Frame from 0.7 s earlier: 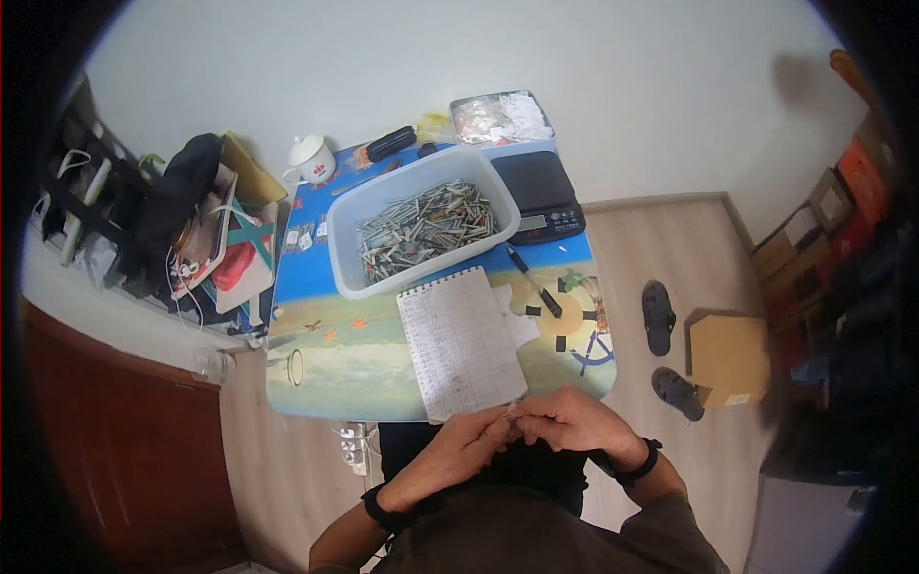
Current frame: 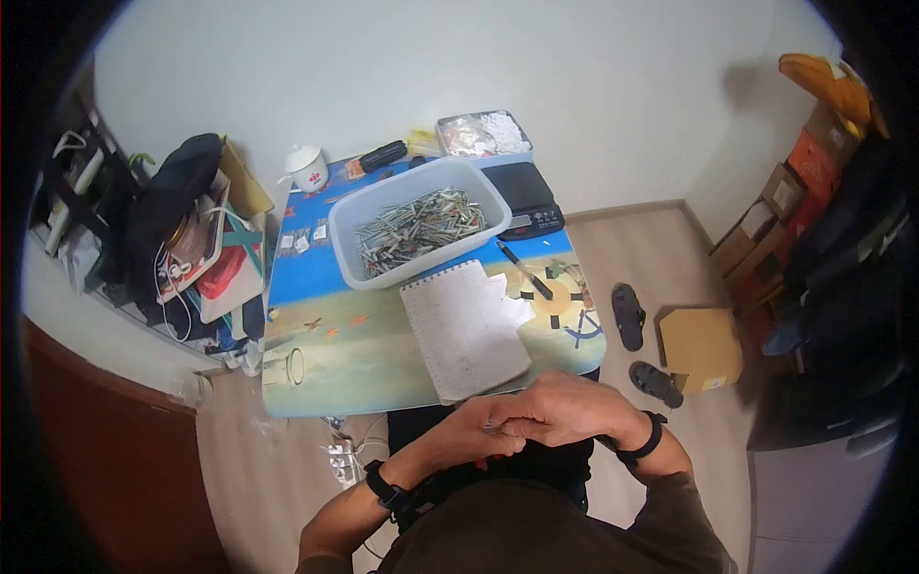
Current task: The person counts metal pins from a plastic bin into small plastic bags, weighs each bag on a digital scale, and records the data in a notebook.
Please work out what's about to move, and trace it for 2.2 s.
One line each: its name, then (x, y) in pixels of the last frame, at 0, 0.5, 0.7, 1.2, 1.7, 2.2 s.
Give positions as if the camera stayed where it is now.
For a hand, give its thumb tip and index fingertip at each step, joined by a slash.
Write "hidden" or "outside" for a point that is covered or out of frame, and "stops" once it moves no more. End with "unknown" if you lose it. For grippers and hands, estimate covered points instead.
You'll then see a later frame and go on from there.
small clear plastic bag: (492, 425) (452, 365) (442, 332) (440, 296) stops
left hand: (523, 444)/(533, 425) (481, 373)/(480, 363) (473, 344)/(468, 337) (461, 304)/(453, 295) (455, 300)/(449, 290) (456, 301)/(446, 290)
right hand: (511, 430)/(492, 422) (472, 366)/(454, 357) (462, 324)/(443, 315) (435, 218)/(425, 213) (413, 235)/(408, 234) (393, 225)/(401, 221)

